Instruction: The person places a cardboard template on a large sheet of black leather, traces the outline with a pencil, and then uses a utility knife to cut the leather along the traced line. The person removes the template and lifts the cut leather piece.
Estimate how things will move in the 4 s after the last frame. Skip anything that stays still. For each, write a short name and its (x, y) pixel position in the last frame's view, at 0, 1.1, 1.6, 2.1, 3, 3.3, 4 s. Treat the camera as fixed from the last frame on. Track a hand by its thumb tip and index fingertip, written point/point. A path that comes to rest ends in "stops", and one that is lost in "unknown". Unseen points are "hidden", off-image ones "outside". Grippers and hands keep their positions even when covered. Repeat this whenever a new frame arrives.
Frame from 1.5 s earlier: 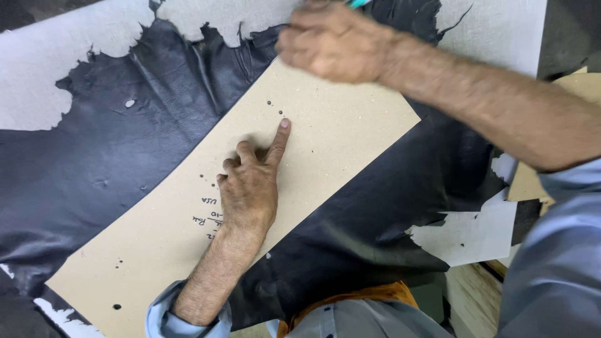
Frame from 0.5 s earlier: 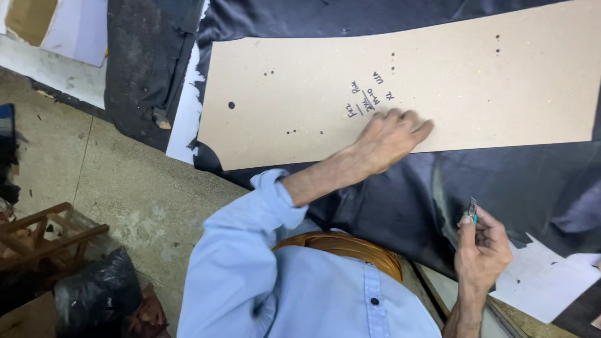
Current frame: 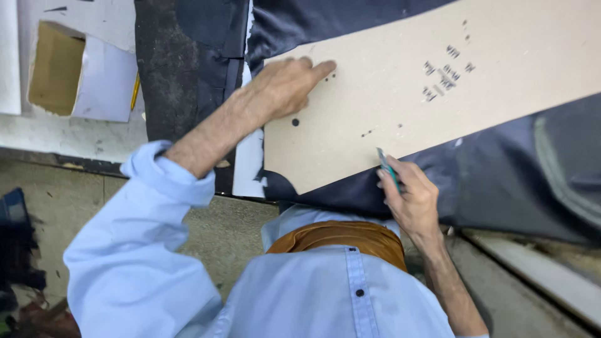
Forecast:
teal utility knife: (389, 170) hidden (273, 190) (304, 215) (288, 235) (284, 240) (298, 239)
left hand: (304, 93)/(335, 64) (318, 128)/(369, 95) unknown
right hand: (382, 172)/(387, 156) (282, 156)/(286, 135) (272, 205)/(277, 189) (300, 208)/(304, 200) (297, 221)/(295, 218) (291, 209)/(284, 213) (313, 216)/(316, 213)

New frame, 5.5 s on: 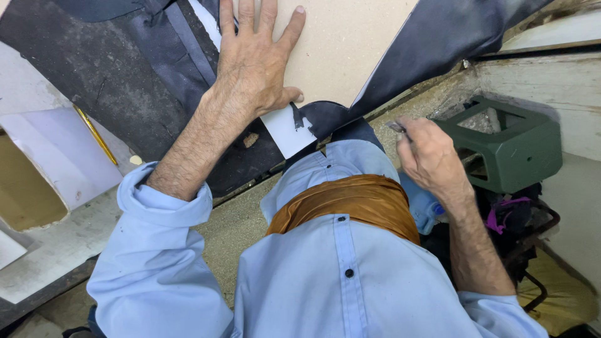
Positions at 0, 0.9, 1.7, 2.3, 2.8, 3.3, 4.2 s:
teal utility knife: (404, 134) (381, 85) (413, 124) (419, 151) (405, 148) (424, 62) (414, 47)
right hand: (400, 138)/(402, 119) (323, 113)/(313, 103) (355, 110)/(343, 102) (364, 119)/(361, 115) (394, 140)/(396, 134) (382, 110)/(364, 102) (382, 94)/(369, 92)

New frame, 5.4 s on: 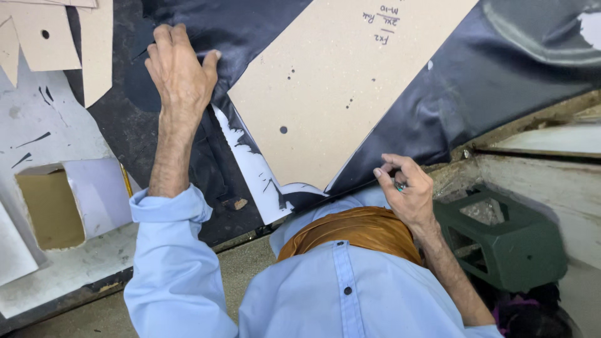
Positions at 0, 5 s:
teal utility knife: (398, 185) outside
right hand: (378, 171)/(386, 154) outside

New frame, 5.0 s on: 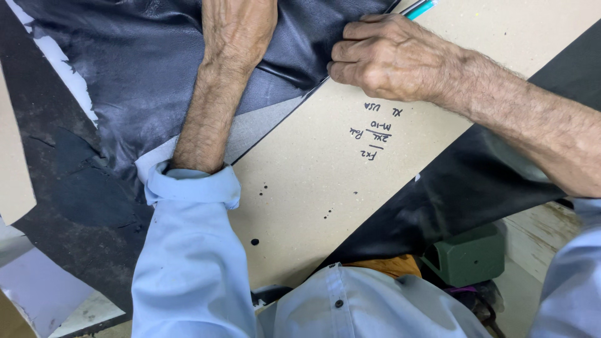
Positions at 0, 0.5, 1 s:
right hand: (349, 75)/(334, 66) (357, 63)/(345, 56) (380, 48)/(359, 41)

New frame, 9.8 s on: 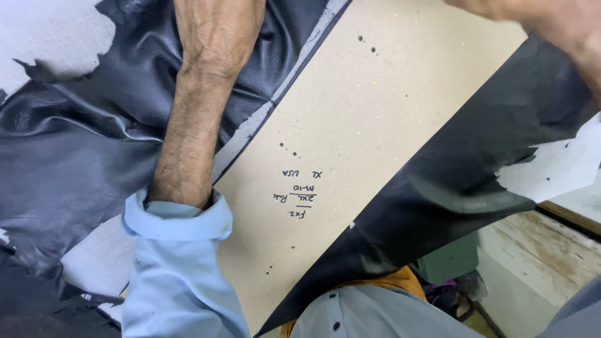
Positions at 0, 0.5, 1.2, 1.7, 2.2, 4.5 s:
teal utility knife: hidden (494, 110) (488, 103) (484, 97) hidden hidden
tan cardboard template: (324, 160) (308, 153) (307, 146) (299, 132) (271, 111) (316, 122)
large black leather sheet: (432, 192) (416, 209) (404, 210) (397, 215) (373, 183) (391, 216)
ragged black leather offcut: (122, 122) (104, 87) (72, 137) (72, 137) (72, 137) hidden
left hand: outside/(245, 1) outside (260, 309)/(221, 308) (260, 296)/(220, 294) (256, 299)/(216, 297) (219, 321)/(211, 319)

